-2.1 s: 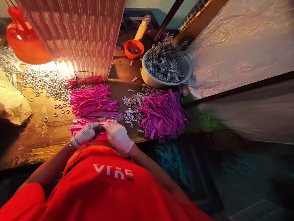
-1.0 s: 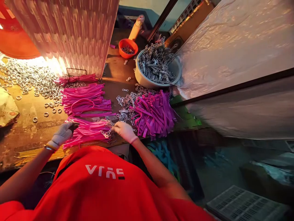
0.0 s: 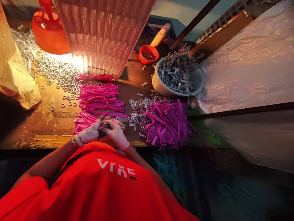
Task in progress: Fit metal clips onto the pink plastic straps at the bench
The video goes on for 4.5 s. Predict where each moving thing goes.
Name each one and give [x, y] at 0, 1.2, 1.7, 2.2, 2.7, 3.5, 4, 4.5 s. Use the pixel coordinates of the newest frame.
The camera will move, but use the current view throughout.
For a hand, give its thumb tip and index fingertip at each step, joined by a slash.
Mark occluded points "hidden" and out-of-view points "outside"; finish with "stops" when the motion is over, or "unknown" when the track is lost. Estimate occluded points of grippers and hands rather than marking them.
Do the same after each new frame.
pink plastic strap: hidden hidden hidden hidden [122, 115] [107, 112] [111, 121] [107, 120]
metal clip: [104, 125] [112, 141] [117, 136] [121, 131] [124, 126] [126, 131] [114, 119] hidden
right hand: [102, 129]/[101, 124] [105, 131]/[105, 127] [104, 142]/[109, 147] [122, 131]/[121, 138] [126, 126]/[123, 125] [129, 131]/[124, 130] [118, 121]/[114, 118] [113, 128]/[112, 122]

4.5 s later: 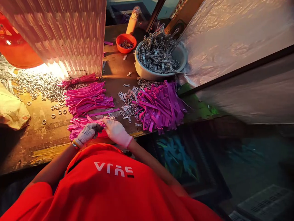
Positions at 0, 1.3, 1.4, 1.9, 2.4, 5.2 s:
pink plastic strap: [103, 112] [103, 112] [103, 112] [103, 112] [103, 112] [101, 124]
metal clip: hidden [123, 111] [125, 110] [97, 131] [96, 132] hidden
left hand: [101, 130]/[102, 133] [98, 128]/[101, 126] [99, 130]/[99, 128] [100, 132]/[97, 121] [98, 137]/[99, 123] [107, 136]/[106, 135]
right hand: [105, 128]/[103, 122] [125, 110]/[125, 109] [126, 109]/[125, 109] [100, 133]/[95, 127] [101, 136]/[98, 131] [109, 128]/[109, 127]

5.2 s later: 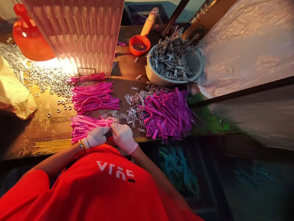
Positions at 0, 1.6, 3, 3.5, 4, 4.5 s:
metal clip: hidden [125, 118] hidden hidden [124, 116] [90, 114]
handful of metal rings: hidden hidden hidden hidden [39, 91] [85, 120]
left hand: [109, 136]/[109, 135] [63, 103]/[65, 104] unknown
right hand: [112, 129]/[112, 128] [124, 118]/[125, 118] unknown

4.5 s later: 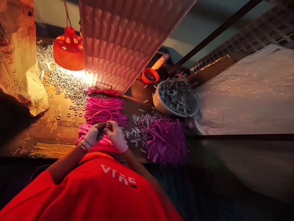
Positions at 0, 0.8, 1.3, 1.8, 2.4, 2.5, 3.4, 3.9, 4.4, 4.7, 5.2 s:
pink plastic strap: [102, 111] [102, 111] [102, 111] [103, 112] [103, 130] [105, 131] [108, 134] [108, 136] [110, 140] [110, 140] [114, 134]
metal clip: [106, 125] [110, 137] [109, 136] [112, 140] [118, 146] [118, 148] hidden hidden hidden hidden hidden
handful of metal rings: [100, 130] [104, 142] [104, 139] [96, 143] hidden hidden hidden hidden [101, 148] [102, 147] [101, 145]
left hand: [105, 128]/[107, 124] [111, 139]/[108, 141] [111, 135]/[109, 136] [101, 137]/[104, 135] [109, 152]/[116, 145] unknown
right hand: [105, 129]/[105, 123] [111, 138]/[109, 135] [110, 137]/[109, 139] [107, 118]/[106, 121] [117, 139]/[115, 147] [118, 140]/[115, 146] [113, 146]/[110, 145] [113, 146]/[110, 144] [112, 143]/[112, 143] [112, 141]/[111, 142] [111, 144]/[113, 139]

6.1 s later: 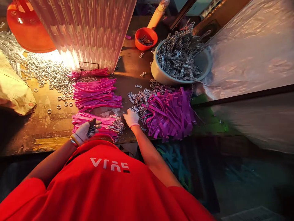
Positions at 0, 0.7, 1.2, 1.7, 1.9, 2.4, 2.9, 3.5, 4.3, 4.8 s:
pink plastic strap: hidden hidden hidden hidden hidden [87, 114] [88, 119] [99, 123] [105, 121] [104, 119]
metal clip: [125, 114] [99, 127] [101, 126] [97, 127] [96, 128] hidden hidden hidden hidden [119, 120]
handful of metal rings: [91, 131] [91, 132] [91, 134] [90, 135] [90, 135] [82, 130] [82, 128] hidden hidden hidden
left hand: [96, 121]/[100, 123] [103, 135]/[106, 128] [97, 128]/[98, 130] [97, 130]/[97, 131] [96, 131]/[94, 132] [83, 121]/[85, 121] [86, 119]/[87, 118] [99, 126]/[94, 131] [106, 134]/[105, 136] [96, 120]/[96, 121]
right hand: [124, 115]/[126, 114] [98, 129]/[94, 127] [99, 126]/[101, 124] [97, 128]/[97, 128] [97, 129]/[97, 129] [89, 113]/[91, 114] [88, 124]/[86, 126] [101, 126]/[101, 125] [106, 132]/[108, 129] [119, 119]/[123, 119]

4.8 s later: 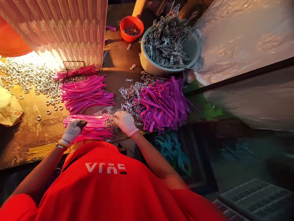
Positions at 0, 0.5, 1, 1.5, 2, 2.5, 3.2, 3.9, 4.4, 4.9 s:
pink plastic strap: hidden hidden hidden hidden hidden [84, 123] [90, 122] [91, 124] hidden hidden
metal clip: hidden [120, 108] [94, 129] [98, 126] [108, 121] hidden hidden [107, 124] hidden hidden
metal clip: hidden hidden hidden hidden hidden hidden hidden hidden [124, 105] [105, 122]
left hand: [87, 122]/[87, 123] [96, 125]/[97, 124] [98, 131]/[95, 136] [98, 123]/[96, 128] unknown
right hand: [111, 117]/[116, 117] [122, 108]/[121, 107] [98, 131]/[95, 128] [99, 127]/[100, 130] [108, 120]/[107, 121] [97, 134]/[96, 132] [95, 135]/[94, 127] [100, 136]/[106, 133] [124, 107]/[126, 105] [108, 122]/[103, 118]

